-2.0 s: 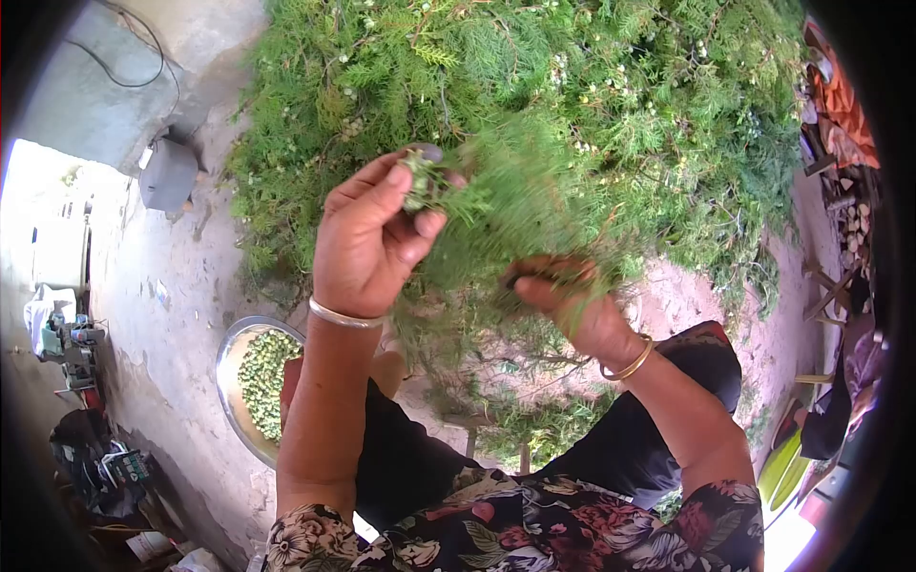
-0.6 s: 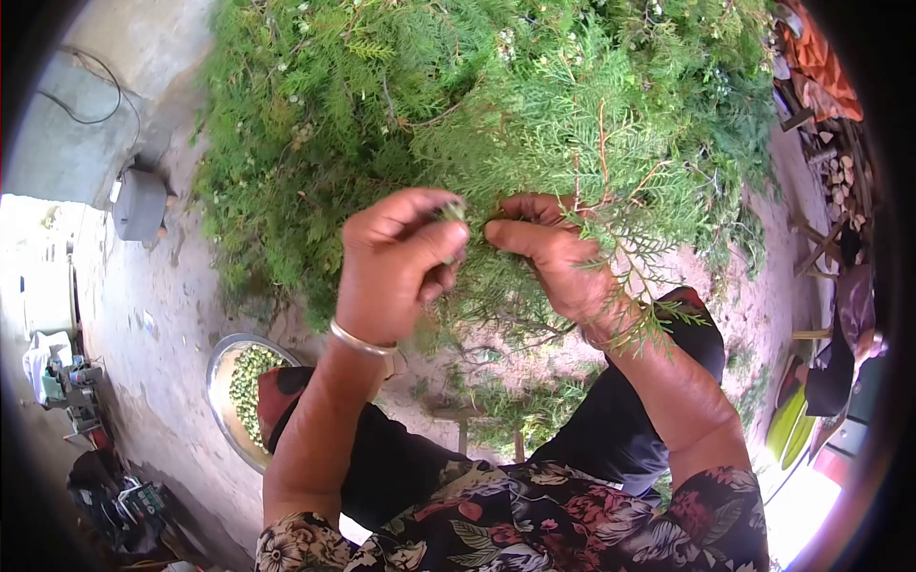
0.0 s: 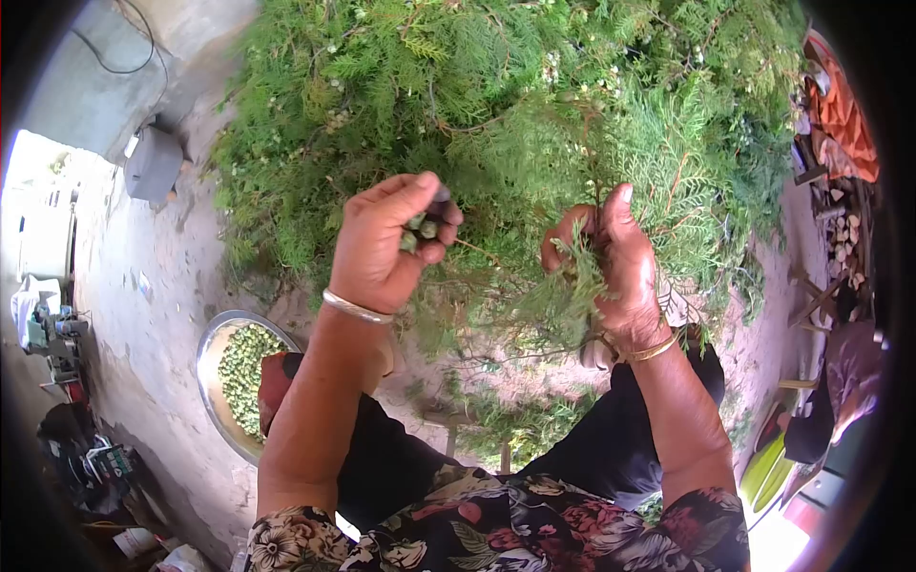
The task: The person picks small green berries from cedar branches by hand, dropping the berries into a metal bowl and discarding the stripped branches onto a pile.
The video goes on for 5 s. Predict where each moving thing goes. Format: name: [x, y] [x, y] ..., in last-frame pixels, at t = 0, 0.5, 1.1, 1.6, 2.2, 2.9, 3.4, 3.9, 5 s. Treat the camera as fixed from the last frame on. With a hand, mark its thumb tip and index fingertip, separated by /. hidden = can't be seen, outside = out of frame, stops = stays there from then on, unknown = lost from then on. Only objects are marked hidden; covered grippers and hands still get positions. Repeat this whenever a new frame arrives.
leafy cedar branch: [572, 229] [523, 243] [511, 255] [514, 258] [512, 255] [520, 276] [507, 287] [518, 269] [530, 263]
handful of green berries: [425, 226] [398, 211] [392, 230] hidden hidden [401, 214] [374, 209] [345, 204] [416, 251]
left hand: [427, 174]/[435, 192] [399, 148]/[419, 156] [415, 165]/[429, 174] [429, 181]/[431, 162] [406, 169]/[408, 171] [398, 152]/[424, 171] [415, 200]/[418, 194] [352, 151]/[366, 170] [427, 199]/[440, 191]
right hand: [625, 178]/[570, 241] [590, 240]/[554, 330] [554, 256]/[546, 343] [541, 261]/[533, 343] [529, 265]/[532, 340] [571, 289]/[559, 358] [539, 295]/[545, 365] [557, 279]/[557, 351] [570, 278]/[558, 348]

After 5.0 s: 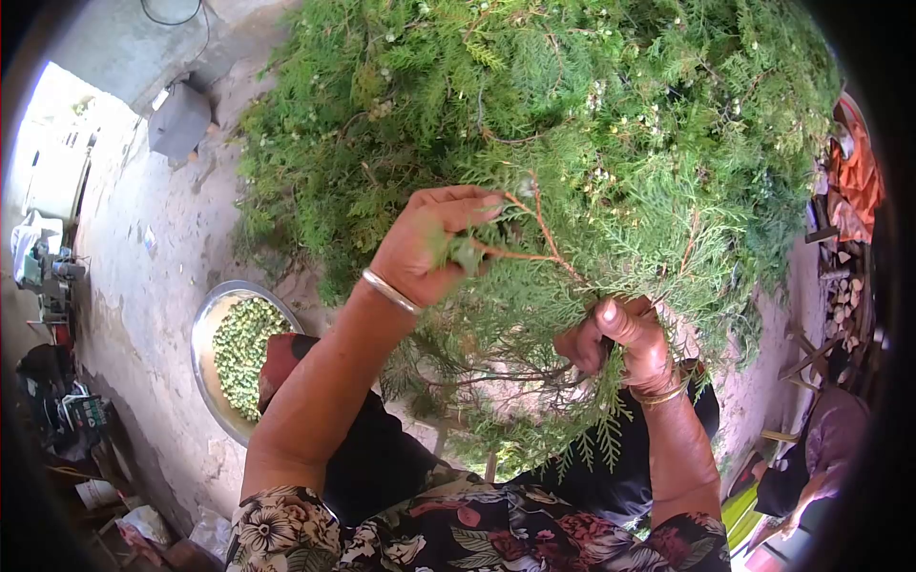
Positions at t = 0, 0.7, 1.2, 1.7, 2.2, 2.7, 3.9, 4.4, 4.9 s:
leafy cedar branch: [575, 279] [564, 283] [617, 262] [604, 263] [579, 316] [602, 260] [601, 274] [613, 303] [618, 323]
handful of green berries: [464, 250] [446, 219] [462, 251] [468, 242] [474, 233] [480, 225] [360, 209] hidden hidden
left hand: [484, 202]/[495, 197] [463, 178]/[471, 173] [477, 211]/[494, 195] [473, 194]/[482, 185] [456, 172]/[447, 161] [470, 183]/[504, 197] [366, 175]/[378, 167] [203, 344]/[188, 338] [506, 384]/[517, 349]
right hand: [614, 298]/[587, 362] [597, 293]/[577, 362] [655, 271]/[624, 344] [622, 277]/[598, 334] [660, 238]/[624, 292] [681, 217]/[648, 228] [667, 244]/[665, 266] [695, 259]/[692, 283] [712, 306]/[696, 325]

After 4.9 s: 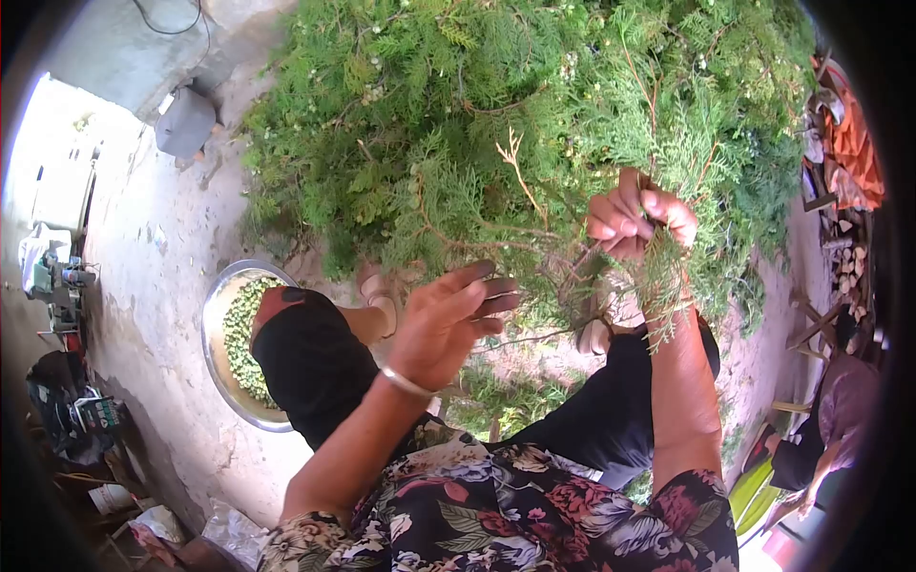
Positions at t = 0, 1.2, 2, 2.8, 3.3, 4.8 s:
leafy cedar branch: [572, 222] [480, 316] [455, 307] [523, 169] [483, 187] [487, 191]
left hand: [476, 290]/[489, 266] [498, 384]/[529, 372] [444, 339]/[459, 323] [520, 221]/[535, 207] [507, 257]/[526, 237] [382, 129]/[383, 135]
right hand: [659, 194]/[653, 221] [501, 408]/[582, 350] [480, 299]/[475, 276] [523, 183]/[519, 165] [504, 186]/[498, 192] [512, 204]/[520, 193]

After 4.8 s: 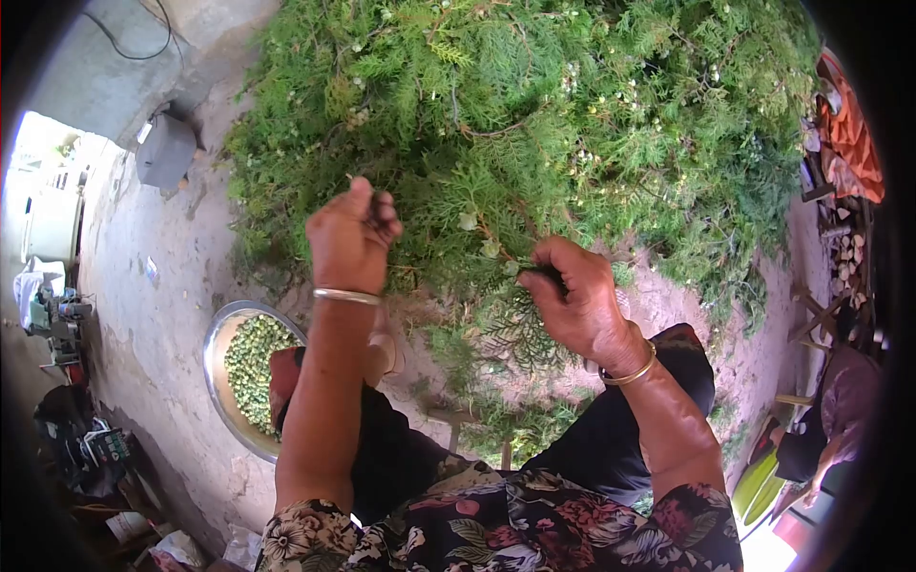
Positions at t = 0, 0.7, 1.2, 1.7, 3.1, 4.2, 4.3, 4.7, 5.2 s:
leafy cedar branch: [501, 265] [494, 272] [506, 281] [503, 271] [520, 277] [525, 293] [524, 297] [530, 300] [531, 307]
handful of green berries: [378, 212] hidden hidden [387, 213] [424, 221] hidden hidden hidden [453, 240]
left hand: [374, 187]/[375, 194] [435, 204]/[432, 210] [488, 243]/[470, 262] [378, 181]/[392, 186] [418, 203]/[431, 202] [499, 260]/[496, 260] [475, 243]/[475, 242] [476, 242]/[486, 224] [478, 238]/[480, 223]
right hand: [528, 278]/[538, 266] [521, 282]/[531, 271] [526, 284]/[538, 273] [523, 279]/[537, 269] [544, 270]/[553, 262] [534, 265]/[525, 283] [542, 263]/[533, 281] [562, 266]/[545, 288] [552, 266]/[544, 280]

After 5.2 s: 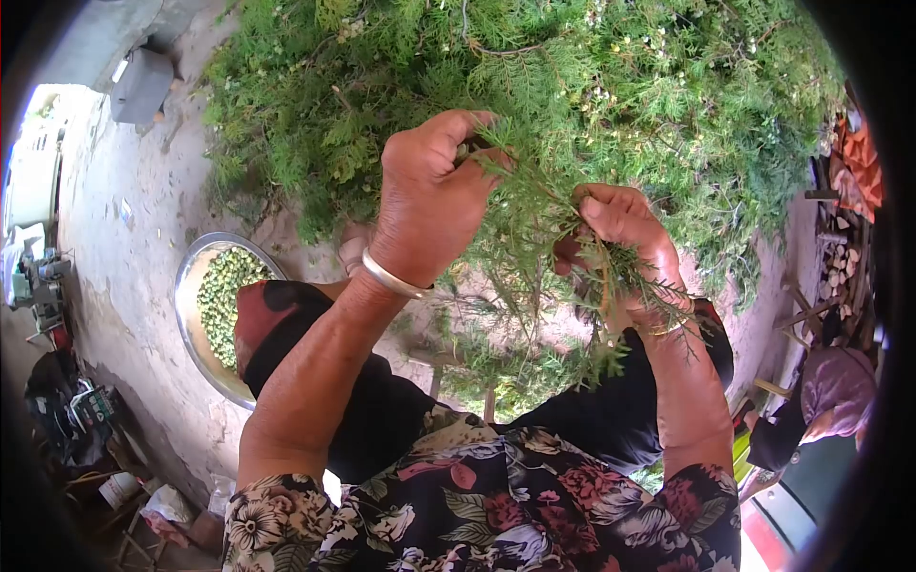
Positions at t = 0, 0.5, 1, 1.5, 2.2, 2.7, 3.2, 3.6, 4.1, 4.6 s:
leafy cedar branch: [558, 243] [598, 214] [626, 221] [640, 199] [618, 233] [632, 234] [620, 314] [630, 451] [698, 496] [668, 463]
handful of green berries: [467, 150] [408, 148] hidden hidden [559, 240] [539, 231] hidden hidden hidden hidden
left hand: [499, 151]/[502, 132] [392, 97]/[416, 122] [533, 227]/[533, 210] [526, 209]/[520, 206] [588, 208]/[590, 210] [558, 206]/[568, 197] [144, 307]/[155, 299] [173, 391]/[177, 371] [602, 440]/[602, 368] [620, 483]/[652, 461]
right hand: [589, 195]/[574, 212] [713, 196]/[697, 232] [720, 219]/[709, 250] [737, 181]/[707, 204] [614, 226]/[619, 216] [638, 220]/[623, 227] [685, 269]/[668, 242] [754, 486]/[738, 450] [715, 557]/[712, 547] outside/[713, 551]

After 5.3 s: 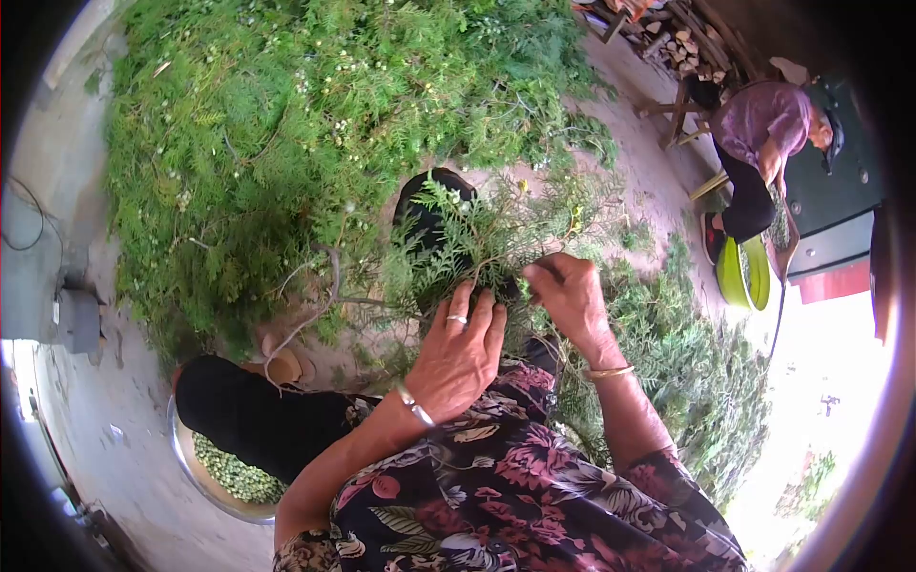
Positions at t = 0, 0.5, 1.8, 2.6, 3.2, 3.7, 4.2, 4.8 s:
leafy cedar branch: [494, 265] [491, 259] [520, 263] [482, 268] [496, 253] [508, 268] [509, 272] [513, 273]
handful of green berries: hidden hidden hidden hidden [448, 302] [442, 330] [431, 317] [438, 300]
left hand: [489, 346]/[499, 306] [488, 367]/[506, 322] [473, 259]/[485, 219] [440, 204]/[434, 198] [451, 265]/[462, 292] [462, 291]/[466, 316] [437, 277]/[442, 297] [444, 273]/[447, 277]
right hand: [527, 271]/[535, 280] [504, 224]/[510, 244] [467, 282]/[470, 263] [462, 278]/[466, 262] [469, 272]/[470, 261] [475, 300]/[460, 276] [465, 305]/[470, 290] [542, 250]/[519, 253]

